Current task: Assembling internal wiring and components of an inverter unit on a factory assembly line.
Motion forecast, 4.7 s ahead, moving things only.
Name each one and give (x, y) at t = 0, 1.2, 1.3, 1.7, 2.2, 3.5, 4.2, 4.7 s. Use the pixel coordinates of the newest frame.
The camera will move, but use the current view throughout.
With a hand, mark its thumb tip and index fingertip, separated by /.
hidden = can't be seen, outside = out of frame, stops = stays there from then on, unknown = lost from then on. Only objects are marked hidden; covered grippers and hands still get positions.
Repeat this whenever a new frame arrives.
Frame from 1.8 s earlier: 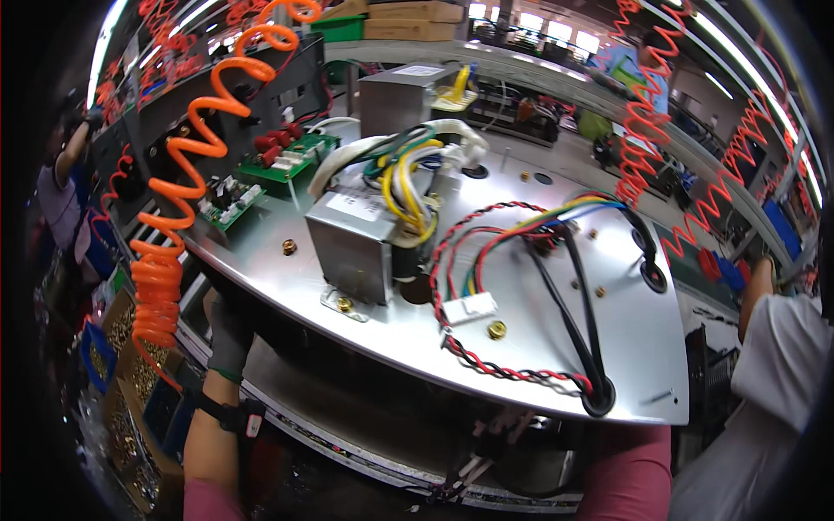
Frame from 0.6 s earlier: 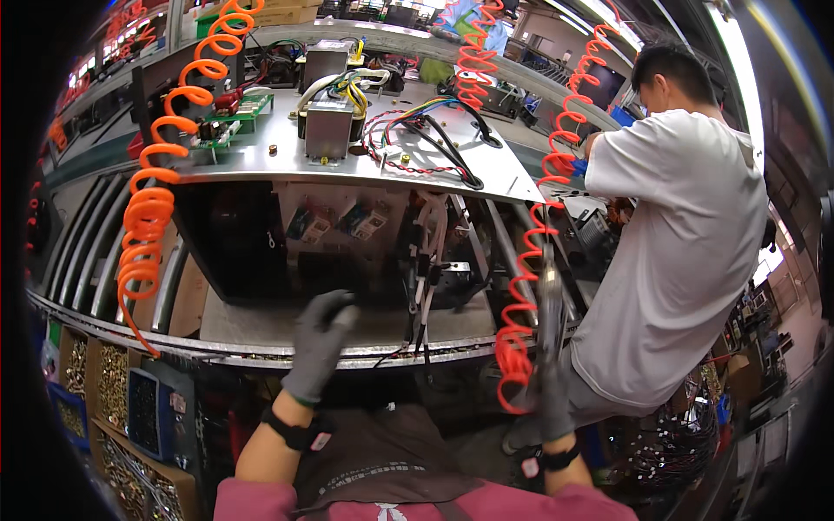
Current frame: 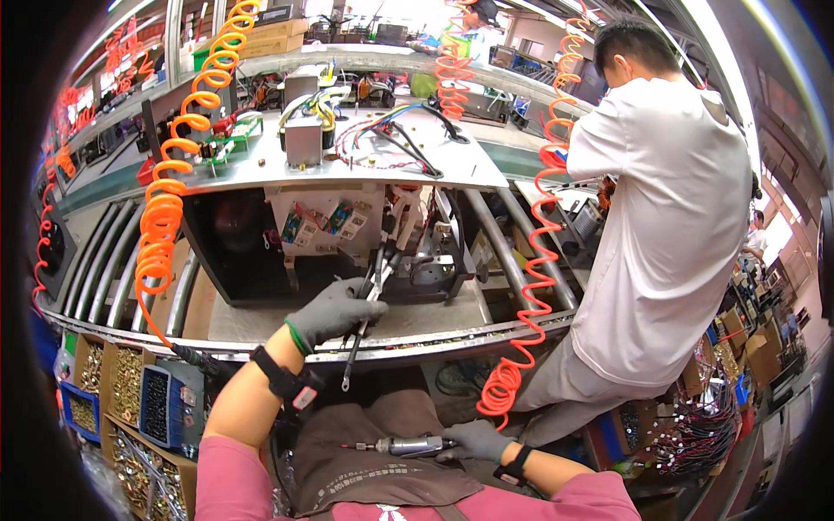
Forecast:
silver pneumatic screwdriver: (410, 445) (423, 432) stops
left hand: (384, 310)/(379, 307) (408, 313)/(413, 310) (402, 313)/(407, 310) (398, 318)/(400, 313) (400, 318)/(400, 316) (399, 318)/(400, 314) (395, 321)/(396, 322) (384, 319)/(389, 317)
right hand: (446, 456)/(455, 443) (433, 205)/(431, 226) (434, 209)/(431, 231) (449, 217)/(447, 230) (437, 267)/(434, 252) (431, 242)/(430, 239) (419, 261)/(426, 259) (481, 310)/(482, 301)

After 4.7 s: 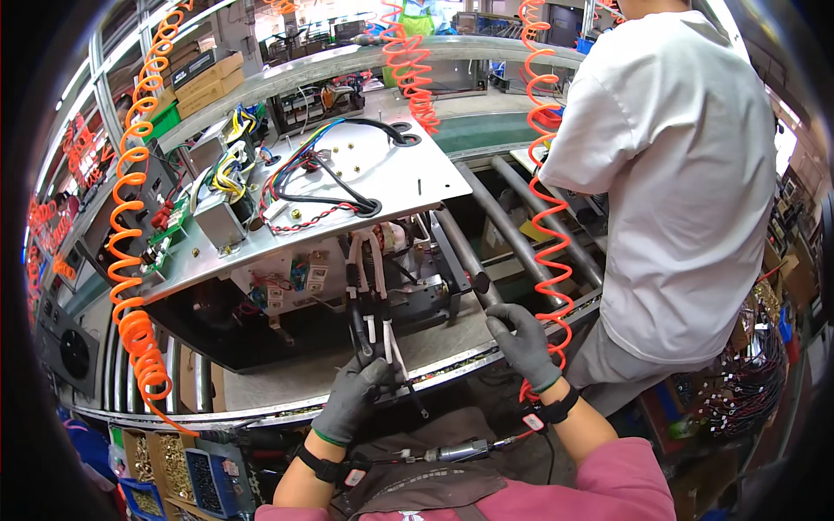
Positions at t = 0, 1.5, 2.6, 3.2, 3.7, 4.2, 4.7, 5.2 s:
silver pneumatic screwdriver: (459, 452) (489, 427) (482, 423) (439, 432) (436, 454) stops
left hand: (381, 364)/(389, 355) (486, 412)/(473, 371) (466, 447)/(454, 428) (418, 451)/(416, 444) (418, 464)/(415, 451) (396, 431)/(396, 418) (384, 429)/(385, 417) (380, 431)/(380, 419)
right hand: (490, 321)/(490, 310) (543, 385)/(527, 402) (495, 430)/(489, 425) (475, 468)/(479, 452) (439, 294)/(430, 276) (421, 285)/(422, 277) (427, 281)/(428, 273) (428, 277)/(432, 272)

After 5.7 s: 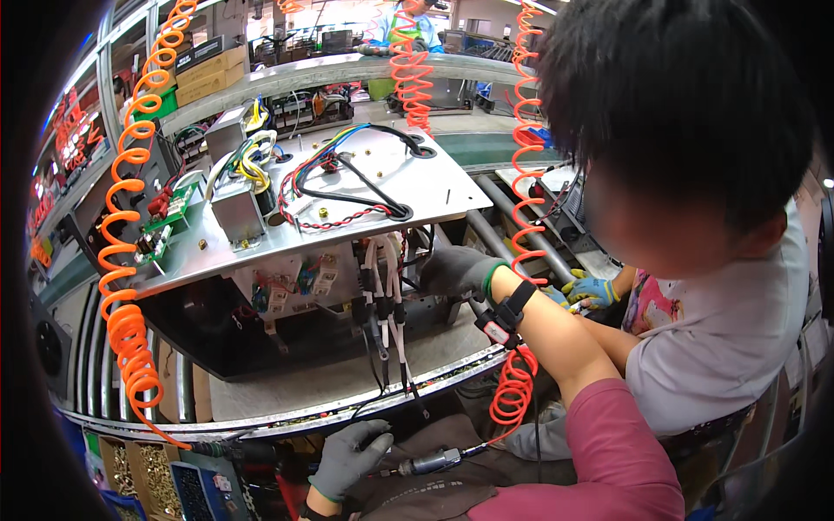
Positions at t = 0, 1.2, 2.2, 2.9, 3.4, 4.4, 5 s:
bundle of black and white sleeved cables: (384, 310) (384, 310) (387, 306) (393, 305) (399, 300) (406, 305) (408, 318)
left hand: (388, 441)/(385, 429) (374, 439)/(372, 425) (379, 314)/(374, 311) (384, 347)/(382, 329) (343, 285)/(348, 280) (368, 333)/(364, 316) (396, 351)/(397, 339)
right hand: (428, 287)/(428, 283) (415, 272)/(422, 269) (395, 288)/(394, 271) (377, 287)/(375, 298) (385, 296)/(390, 275) (404, 308)/(413, 293) (412, 324)/(407, 334)

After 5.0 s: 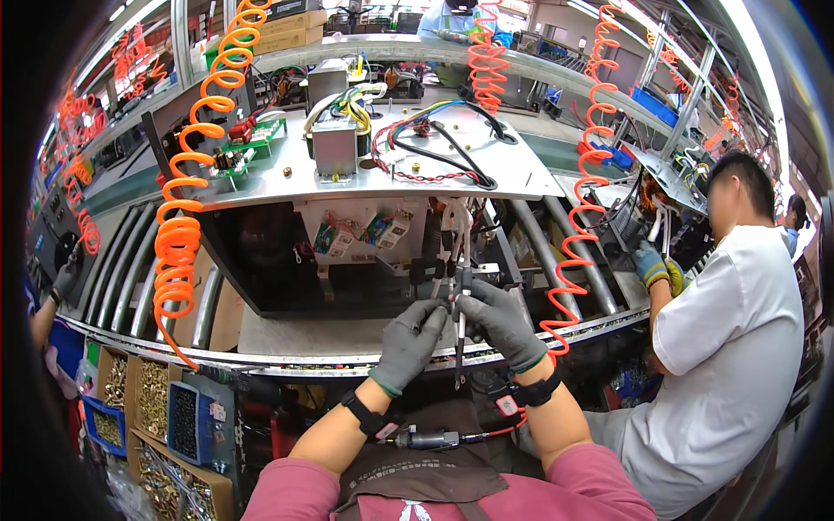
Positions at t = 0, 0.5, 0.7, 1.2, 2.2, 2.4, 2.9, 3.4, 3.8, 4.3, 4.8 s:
bundle of black and white sleeved cables: (457, 287) (452, 290) (454, 291) (462, 283) (456, 260) (454, 258) (447, 266) (450, 274) (449, 278) (450, 274) (467, 277)
left hand: (439, 315)/(441, 306) (442, 379)/(437, 356) (438, 380)/(428, 360) (427, 349)/(418, 339) (399, 243)/(399, 248) (397, 249)/(393, 247) (396, 278)/(388, 265) (415, 282)/(413, 268) (422, 345)/(418, 323) (359, 291)/(355, 283) (350, 273)/(349, 267)
right hand: (463, 291)/(454, 301) (452, 287)/(444, 287) (454, 285)/(448, 288) (463, 284)/(454, 280) (441, 267)/(453, 252) (439, 270)/(452, 247) (430, 291)/(448, 255) (442, 287)/(435, 291) (435, 286)/(427, 288) (411, 274)/(420, 261) (409, 272)/(417, 255)

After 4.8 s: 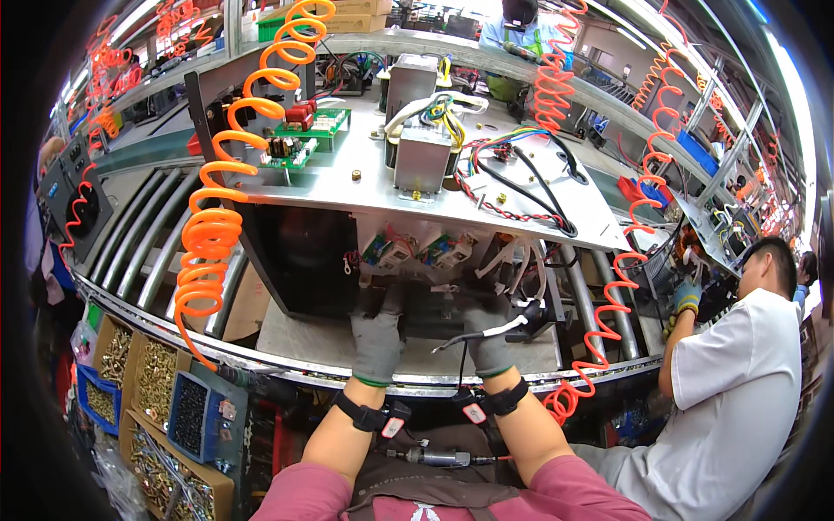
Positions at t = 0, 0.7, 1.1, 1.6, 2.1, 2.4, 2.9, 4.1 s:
bundle of black and white sleeved cables: (508, 306) (515, 315) (514, 330) (505, 345) (503, 343) (502, 321) (510, 309) (491, 348)
left hand: (396, 288)/(394, 280) (404, 264)/(404, 262) (441, 336)/(442, 346) (449, 430)/(448, 410) (429, 400)/(430, 383) (389, 318)/(389, 318) (420, 261)/(415, 256) (100, 463)/(99, 465)
right hand: (455, 295)/(465, 277) (473, 304)/(481, 286) (486, 361)/(480, 367) (465, 356)/(460, 364) (465, 345)/(458, 341) (464, 332)/(470, 317) (492, 306)/(486, 299) (296, 457)/(288, 452)

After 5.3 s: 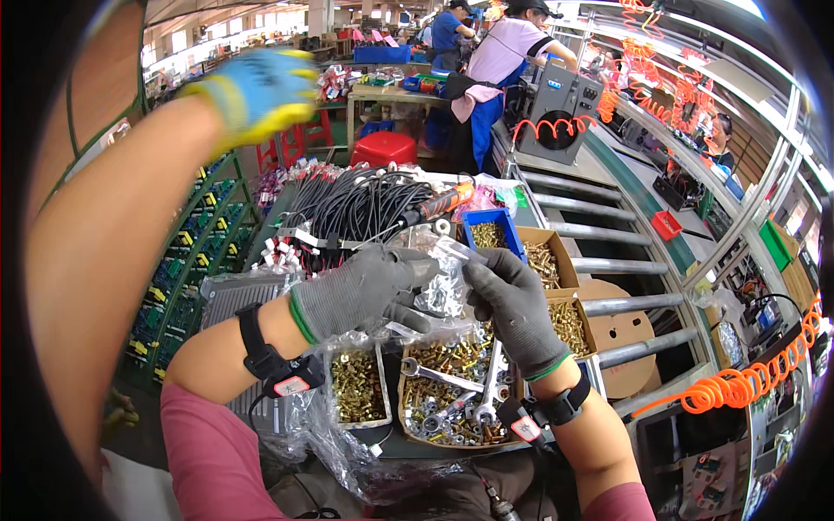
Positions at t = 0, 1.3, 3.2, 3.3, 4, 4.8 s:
small clear plastic parts bag: (447, 267) (622, 414) (589, 478) (590, 478) (593, 473) (587, 482)
left hand: (434, 280)/(444, 277) (619, 425)/(621, 401) (573, 484)/(583, 474) (575, 485)/(587, 475) (587, 470)/(593, 462) (586, 465)/(587, 459)
right hand: (472, 265)/(463, 264) (634, 415)/(625, 397) (581, 488)/(593, 480) (581, 488)/(594, 479) (587, 483)/(595, 477) (584, 493)/(586, 488)

